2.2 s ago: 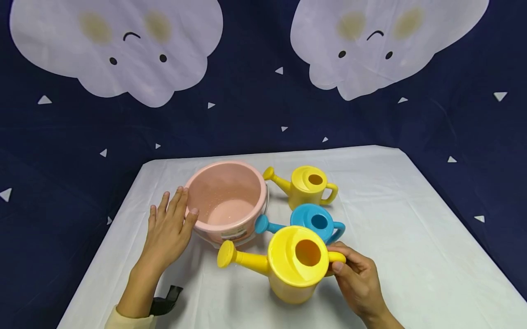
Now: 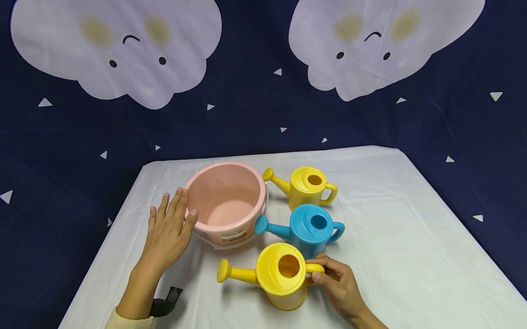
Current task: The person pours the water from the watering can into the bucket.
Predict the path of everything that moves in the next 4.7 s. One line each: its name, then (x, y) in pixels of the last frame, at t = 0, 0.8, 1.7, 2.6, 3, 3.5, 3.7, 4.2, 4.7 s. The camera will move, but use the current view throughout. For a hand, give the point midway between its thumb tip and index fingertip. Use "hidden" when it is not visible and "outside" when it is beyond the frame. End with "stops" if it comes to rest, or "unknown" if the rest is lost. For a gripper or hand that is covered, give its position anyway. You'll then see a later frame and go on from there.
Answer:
right hand: (309, 269) (310, 272) (319, 264) (345, 238) (345, 233) (345, 227) (343, 227) (336, 227) (333, 229)

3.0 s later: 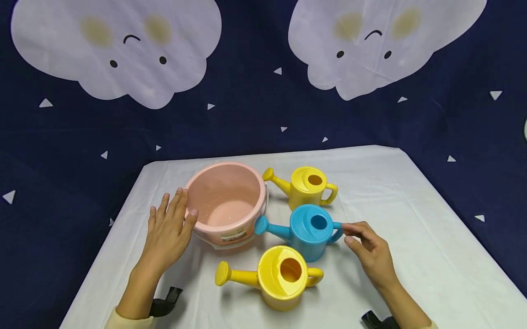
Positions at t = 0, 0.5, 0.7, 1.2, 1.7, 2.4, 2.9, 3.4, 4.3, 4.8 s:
blue watering can: (310, 231) (310, 231) (310, 231) (311, 231) (311, 231) (311, 232) (312, 233) (313, 235) (319, 234) (323, 227)
right hand: (345, 233) (345, 227) (343, 227) (336, 227) (333, 230) (331, 231) (335, 232) (337, 231) (345, 230) (350, 223)

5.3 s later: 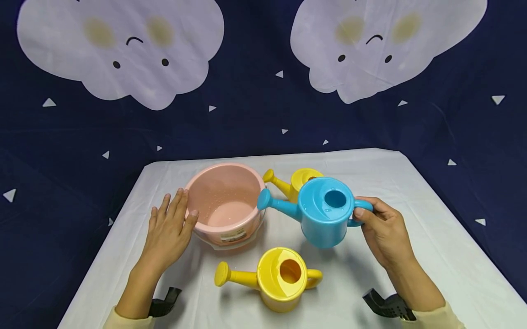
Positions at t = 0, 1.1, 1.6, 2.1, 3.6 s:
blue watering can: (324, 211) (307, 185) (301, 179) (297, 175) (291, 168)
right hand: (354, 208) (337, 173) (328, 164) (322, 158) (304, 146)

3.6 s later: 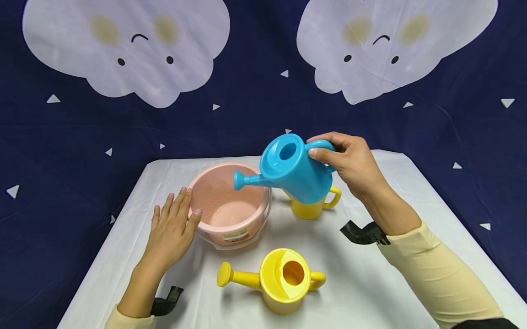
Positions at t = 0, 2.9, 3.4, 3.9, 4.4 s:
blue watering can: (296, 169) (286, 164) stops
right hand: (310, 147) (290, 138) stops

